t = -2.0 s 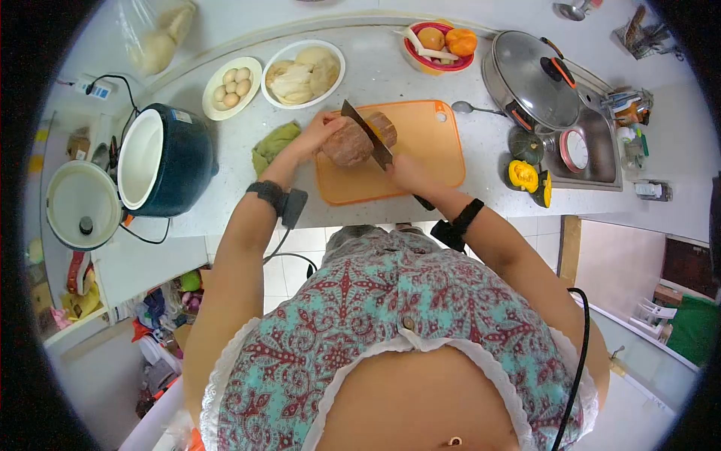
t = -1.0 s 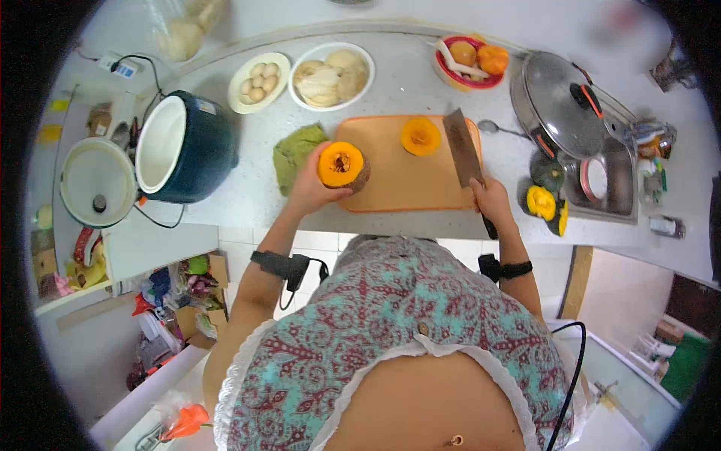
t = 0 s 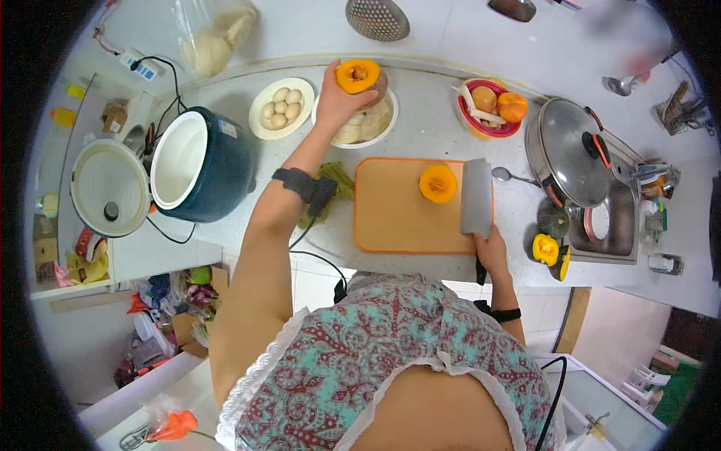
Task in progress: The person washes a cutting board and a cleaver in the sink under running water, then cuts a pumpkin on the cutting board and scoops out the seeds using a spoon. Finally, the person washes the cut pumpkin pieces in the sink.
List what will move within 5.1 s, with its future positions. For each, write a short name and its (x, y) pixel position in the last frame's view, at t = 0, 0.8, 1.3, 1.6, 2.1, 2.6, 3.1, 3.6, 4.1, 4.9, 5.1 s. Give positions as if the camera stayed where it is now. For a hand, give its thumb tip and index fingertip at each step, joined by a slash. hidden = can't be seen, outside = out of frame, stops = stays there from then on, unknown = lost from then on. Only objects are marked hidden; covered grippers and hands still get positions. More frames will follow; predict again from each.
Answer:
steel cleaver with black handle: (478, 211) (475, 212) (477, 213) (482, 198) (452, 215) (442, 210) (452, 210) (444, 202) (443, 206) (428, 197) (425, 194)
large pumpkin chunk with brown skin: (360, 80) (298, 94) stops
small orange pumpkin wedge: (431, 187) (431, 187) (431, 187) (434, 192) (429, 206) (429, 206) (429, 206) (433, 205) (406, 208) (401, 204) (398, 202)
small orange pumpkin wedge: (445, 178) (445, 178) (445, 178) (449, 186) (453, 197) stops
left hand: (372, 94)/(333, 64) (313, 101)/(273, 84) (406, 165)/(405, 138) (437, 202)/(431, 167) (451, 157)/(445, 135) (443, 167)/(445, 159) (467, 160)/(465, 142) (430, 201)/(424, 198) (400, 216)/(398, 199) (399, 208)/(397, 198) (398, 204)/(396, 194)
right hand: (476, 232)/(486, 225) (475, 233)/(487, 220) (480, 234)/(482, 227) (488, 222)/(491, 218) (463, 233)/(467, 230) (451, 227)/(453, 226) (453, 224)/(461, 223) (452, 225)/(457, 221) (449, 226)/(453, 234) (432, 216)/(437, 219) (427, 208)/(430, 213)

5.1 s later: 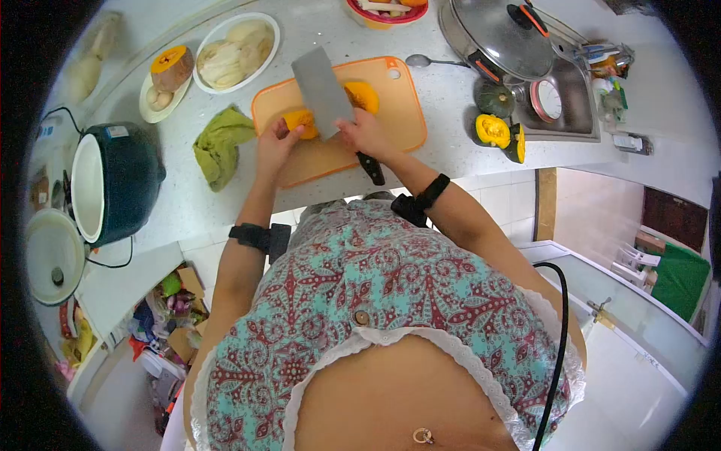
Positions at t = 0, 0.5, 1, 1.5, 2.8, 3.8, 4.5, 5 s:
steel cleaver with black handle: (330, 105) (337, 95) (328, 98) (379, 75) (392, 96) stops
metal spoon: (431, 62) (431, 62) (431, 62) (431, 62) (429, 50) (333, 106) (331, 96) (339, 139)
small orange pumpkin wedge: (299, 124) (306, 123) (301, 123) (304, 119) (289, 115) (295, 99) (302, 100) (299, 106)
left hand: (301, 126)/(298, 117) (304, 129)/(298, 123) (304, 127)/(298, 120) (302, 128)/(296, 123) (256, 110)/(284, 95) (288, 109)/(292, 86) (298, 107)/(299, 96) (283, 109)/(305, 95)
right hand: (337, 120)/(344, 124) (349, 112)/(355, 113) (335, 115)/(341, 117) (387, 92)/(391, 104) (424, 50)/(420, 43) (325, 108)/(334, 113) (331, 99)/(335, 99) (313, 124)/(322, 140)

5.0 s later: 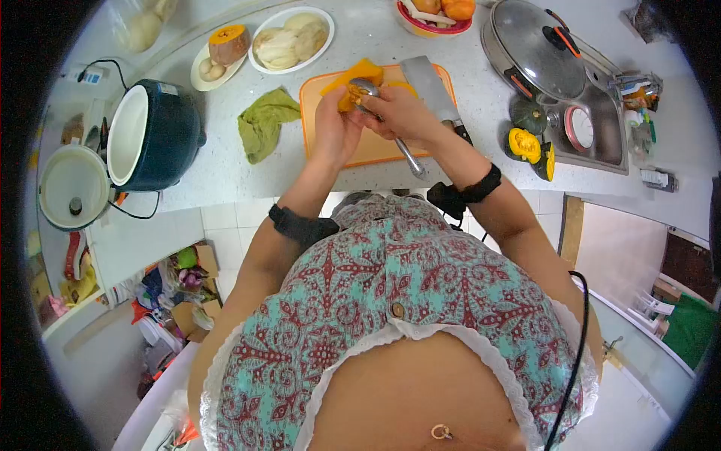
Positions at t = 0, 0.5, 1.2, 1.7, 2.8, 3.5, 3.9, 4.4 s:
small orange pumpkin wedge: (354, 85) (342, 100) (346, 108) (342, 101) (346, 110) (342, 102) (344, 109) (339, 100)
left hand: (338, 87)/(359, 79) (336, 104)/(341, 96) (331, 106)/(346, 100) (327, 97)/(344, 94) (336, 105)/(353, 106) (328, 100)/(345, 102) (335, 104)/(350, 107) (327, 95)/(345, 98)
right hand: (364, 105)/(369, 120) (380, 105)/(387, 109) (357, 120)/(368, 120) (354, 115)/(366, 115) (357, 122)/(369, 121) (357, 111)/(368, 111) (351, 121)/(360, 120) (352, 111)/(359, 108)

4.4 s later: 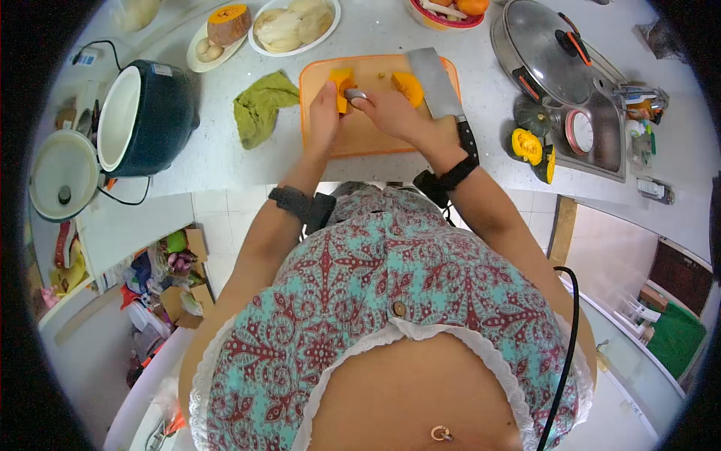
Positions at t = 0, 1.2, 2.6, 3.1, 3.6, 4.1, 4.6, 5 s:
left hand: (330, 82)/(348, 86) (344, 85)/(358, 86) (338, 89)/(352, 91) (334, 86)/(349, 92) (329, 81)/(349, 83) (341, 84)/(356, 90) (337, 81)/(354, 86) (340, 75)/(346, 66)
right hand: (355, 100)/(362, 98) (363, 107)/(371, 106) (361, 101)/(370, 104) (364, 98)/(377, 104) (361, 96)/(376, 90) (360, 113)/(365, 95) (372, 112)/(375, 97) (364, 86)/(364, 90)

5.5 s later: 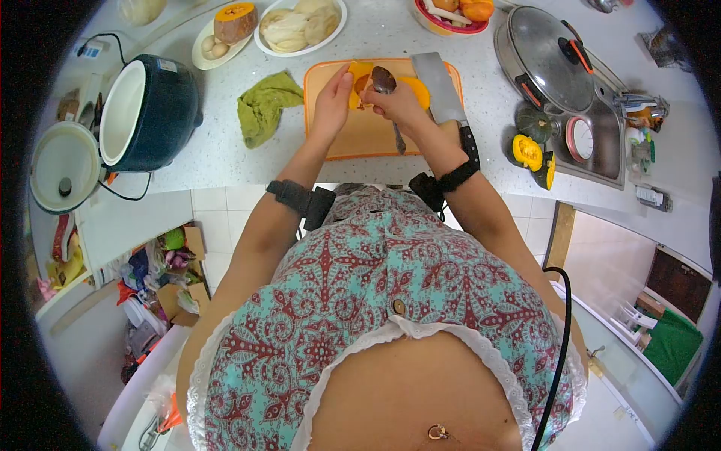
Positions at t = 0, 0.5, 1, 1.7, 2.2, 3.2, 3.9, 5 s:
metal spoon: (391, 106) (404, 102) (396, 96) (390, 121) (399, 127) (413, 107) (391, 124) (411, 111)
small orange pumpkin wedge: (359, 83) (344, 85) (351, 85) (356, 95) (359, 90) (343, 81) (359, 87) (330, 77)
left hand: (348, 74)/(351, 66) (337, 79)/(342, 75) (341, 78)/(353, 71) (358, 91)/(357, 80) (364, 88)/(360, 75) (319, 65)/(345, 66) (357, 78)/(359, 80) (335, 85)/(326, 70)
right hand: (360, 95)/(366, 96) (379, 106)/(388, 98) (379, 84)/(379, 80) (367, 103)/(378, 110) (362, 105)/(370, 119) (382, 100)/(393, 107) (361, 106)/(371, 112) (391, 112)/(404, 105)

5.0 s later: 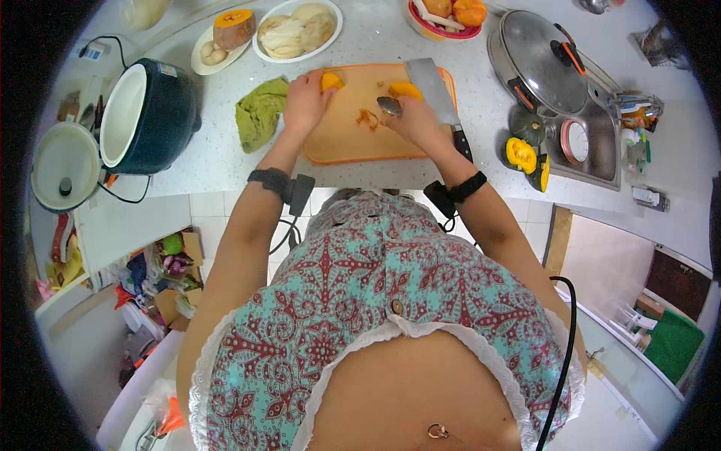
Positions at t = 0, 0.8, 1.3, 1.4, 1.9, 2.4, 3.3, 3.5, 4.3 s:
metal spoon: (404, 115) (452, 133) (408, 97) (401, 95) (411, 86) (412, 87) (409, 111) (407, 100) (404, 112)
small orange pumpkin wedge: (406, 92) (412, 90) (376, 87) (375, 90) (375, 79) (377, 78) (376, 85) (367, 70) (376, 83)
left hand: (330, 91)/(322, 76) (401, 102)/(400, 83) (382, 101)/(364, 81) (383, 102)/(364, 83) (384, 90)/(365, 71) (384, 89)/(364, 69) (380, 100)/(365, 76) (376, 86)/(358, 60) (379, 98)/(366, 71)
right hand: (385, 117)/(398, 110) (445, 117)/(445, 121) (401, 91)/(407, 97) (396, 92)/(401, 97) (404, 82)/(410, 85) (406, 84)/(411, 84) (385, 95)/(396, 114) (391, 77)/(392, 94) (382, 95)/(388, 107)

